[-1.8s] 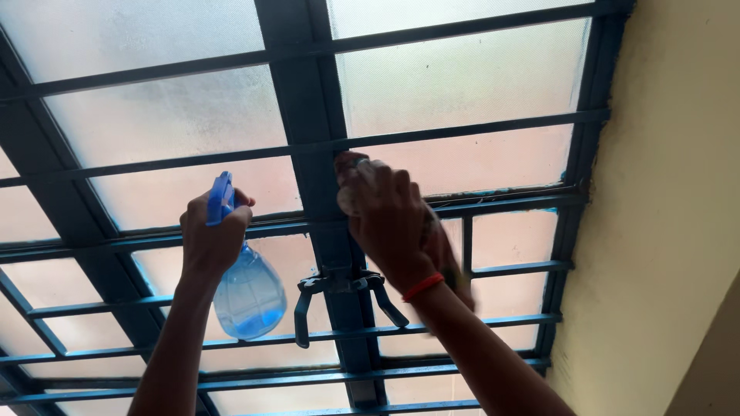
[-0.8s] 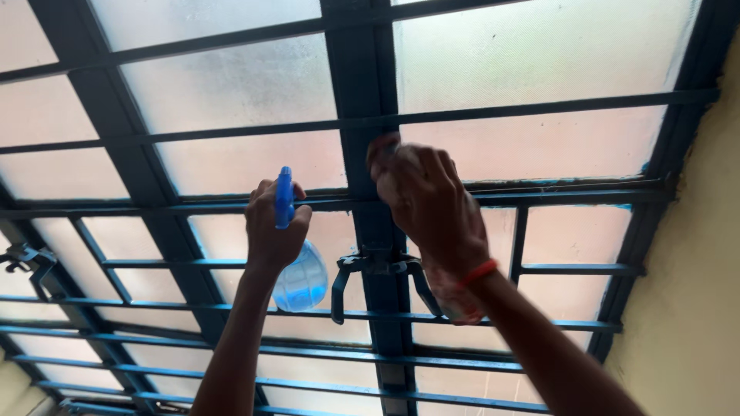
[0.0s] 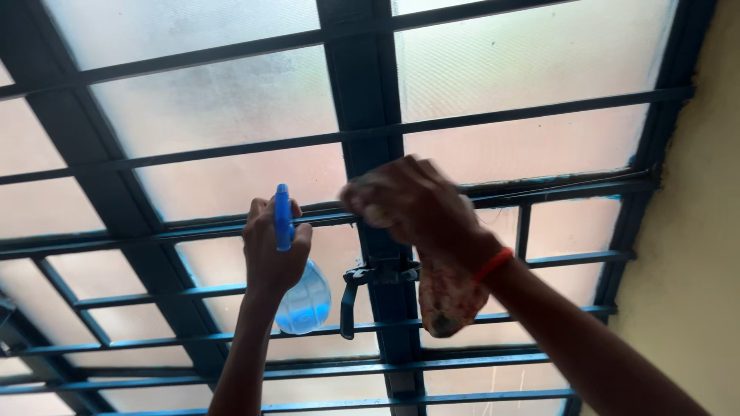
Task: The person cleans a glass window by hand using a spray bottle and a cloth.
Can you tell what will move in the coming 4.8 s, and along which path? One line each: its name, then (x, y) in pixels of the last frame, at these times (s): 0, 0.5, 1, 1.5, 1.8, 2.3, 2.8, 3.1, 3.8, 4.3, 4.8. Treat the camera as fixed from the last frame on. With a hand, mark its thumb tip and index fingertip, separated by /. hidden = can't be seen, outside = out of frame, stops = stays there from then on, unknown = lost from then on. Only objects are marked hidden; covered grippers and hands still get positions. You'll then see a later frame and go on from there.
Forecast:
blue translucent spray bottle: (298, 275) (302, 278) (301, 273) (309, 272) (308, 272) (303, 273) (308, 277) (305, 278) (303, 280) (307, 281) (314, 285)
multicolored floral cloth: (425, 243) (535, 211) (444, 218) (610, 194) (546, 198) (612, 216) (595, 180) (449, 205) (417, 171) (589, 135) (469, 142)
left hand: (298, 230)/(294, 217) (304, 231)/(297, 214) (305, 230)/(298, 216) (311, 230)/(305, 218) (305, 227)/(300, 216) (301, 225)/(299, 222) (304, 225)/(302, 230) (304, 230)/(301, 224) (300, 233)/(294, 223) (307, 229)/(302, 220) (322, 235)/(303, 211)
right hand: (373, 216)/(365, 199) (537, 167)/(550, 156) (434, 192)/(443, 177) (613, 171)/(618, 157) (524, 186)/(542, 168) (614, 182)/(611, 167) (574, 142)/(616, 117) (402, 187)/(416, 154) (365, 148)/(365, 102) (612, 66)/(617, 31) (424, 99)/(431, 81)

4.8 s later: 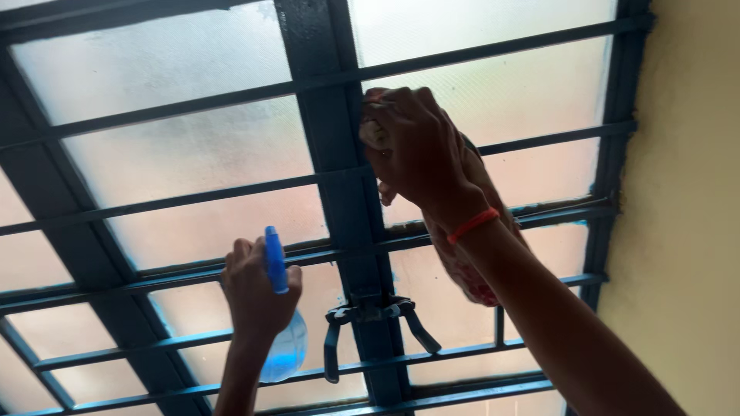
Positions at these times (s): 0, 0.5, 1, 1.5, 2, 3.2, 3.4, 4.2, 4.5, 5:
multicolored floral cloth: (416, 173) (552, 196) (558, 184) (443, 144) (464, 139) (530, 133) (532, 127) (459, 122) (547, 102) (506, 85)
right hand: (373, 137)/(377, 122) (544, 123)/(551, 103) (540, 114)/(555, 97) (401, 77)/(424, 28) (443, 139)/(488, 58) (525, 125)/(581, 80) (520, 126)/(565, 72) (410, 129)/(417, 105) (506, 107)/(597, 48) (477, 102)/(510, 42)

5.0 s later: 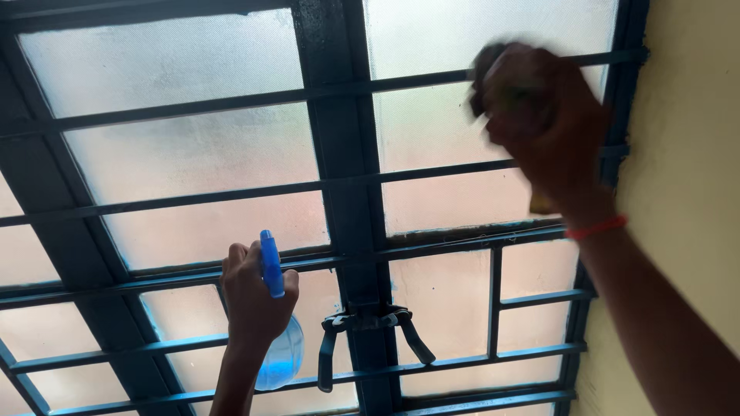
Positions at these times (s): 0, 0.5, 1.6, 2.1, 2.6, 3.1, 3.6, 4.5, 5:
blue translucent spray bottle: (276, 326) (280, 316) (444, 153) (248, 130) (229, 155) (219, 142) (226, 149) (218, 131) (217, 133)
multicolored floral cloth: (517, 104) (562, 39) outside (565, 14) (395, 38) (561, 13) (578, 13) outside outside
left hand: (285, 275)/(259, 249) (275, 258)/(269, 245) (470, 60)/(464, 83) (255, 39)/(256, 53) (223, 72)/(225, 81) (215, 73)/(218, 67) (228, 73)/(241, 79) (222, 68)/(232, 65) (215, 63)/(226, 63)
right hand: (486, 119)/(524, 63) (539, 52)/outside (531, 40)/outside (530, 20)/outside (362, 43)/outside (523, 11)/outside (563, 2)/outside outside outside

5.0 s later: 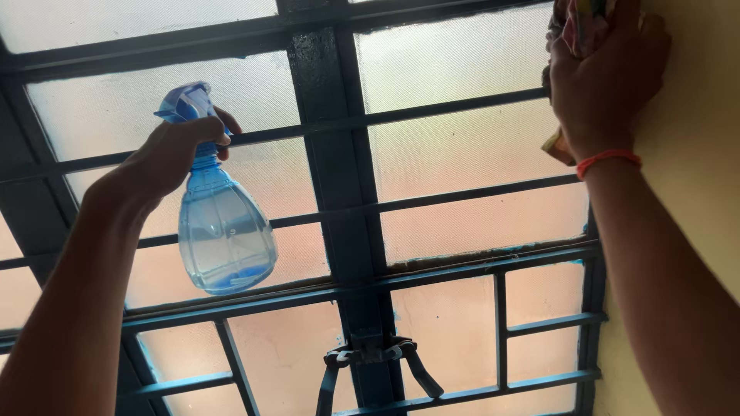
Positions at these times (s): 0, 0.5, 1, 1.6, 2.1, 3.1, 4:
blue translucent spray bottle: (220, 202) (227, 216) (226, 218) (283, 203) (299, 213) (298, 209) (305, 217)
multicolored floral cloth: (572, 46) (486, 73) (425, 105) (479, 97) (430, 79) (366, 101) (314, 103)
left hand: (223, 141)/(232, 140) (230, 155)/(236, 155) (226, 147)/(216, 165) (279, 136)/(279, 139) (301, 135)/(296, 155) (298, 131)/(292, 139) (309, 141)/(307, 144)
right hand: (559, 46)/outside (450, 73)/(491, 29) (413, 126)/(416, 75) (453, 120)/(476, 74) (393, 73)/(431, 51) (344, 107)/(345, 73) (306, 120)/(300, 75)

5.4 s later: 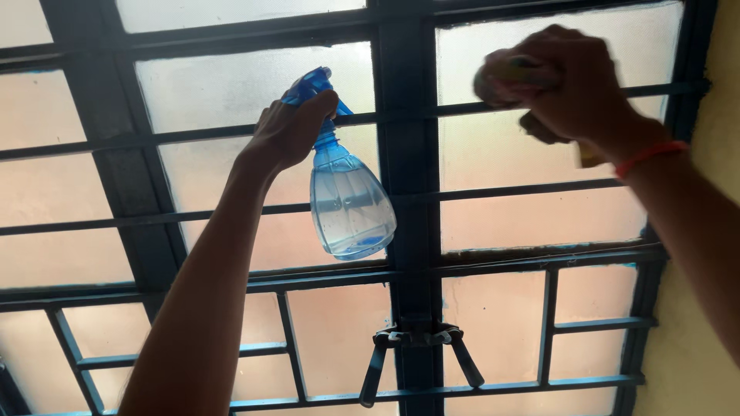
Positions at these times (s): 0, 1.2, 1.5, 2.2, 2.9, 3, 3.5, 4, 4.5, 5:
blue translucent spray bottle: (342, 178) (336, 182) (338, 186) (334, 184) (330, 183) (342, 192) (491, 361) (554, 349) (600, 351) (430, 296)
multicolored floral cloth: (520, 83) (450, 185) (438, 156) (599, 168) (631, 166) (629, 167) (631, 175) (631, 172) (638, 174) (640, 167)
left hand: (330, 108)/(323, 121) (323, 119)/(317, 125) (322, 119)/(318, 127) (320, 125)/(314, 129) (319, 114)/(325, 112) (336, 112)/(337, 106) (492, 271)/(475, 267) (570, 269)/(551, 267) (619, 271)/(601, 272) (436, 214)/(431, 215)
right hand: (501, 85)/(508, 61) (426, 196)/(426, 167) (419, 172)/(432, 124) (580, 170)/(590, 159) (608, 170)/(628, 157) (614, 170)/(636, 159) (609, 180)/(637, 163) (608, 176)/(637, 156) (612, 179)/(644, 155) (629, 180)/(654, 148)

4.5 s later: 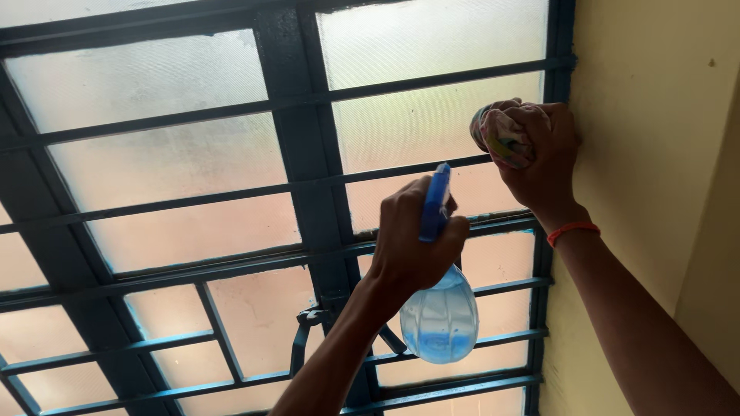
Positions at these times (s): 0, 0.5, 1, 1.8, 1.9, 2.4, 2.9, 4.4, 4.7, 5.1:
blue translucent spray bottle: (438, 283) (312, 248) (253, 237) (250, 242) (249, 244) (254, 247) (239, 242) (236, 235) (232, 235) (226, 235)
multicolored floral cloth: (503, 133) (505, 127) (370, 151) (472, 133) (439, 141) (331, 133) (429, 134) (523, 140) (370, 172) (390, 157)
left hand: (456, 217)/(446, 220) (314, 176)/(314, 177) (245, 163)/(243, 173) (251, 190)/(254, 180) (252, 192)/(254, 183) (260, 209)/(260, 204) (241, 201)/(233, 198) (235, 189)/(230, 192) (236, 195)/(230, 190) (229, 191)/(222, 190)
right hand: (485, 138)/(505, 115) (500, 139)/(513, 109) (352, 159)/(366, 118) (450, 143)/(470, 131) (415, 148)/(435, 131) (329, 148)/(322, 104) (427, 141)/(425, 118) (508, 142)/(517, 121) (356, 169)/(362, 145) (372, 164)/(377, 146)

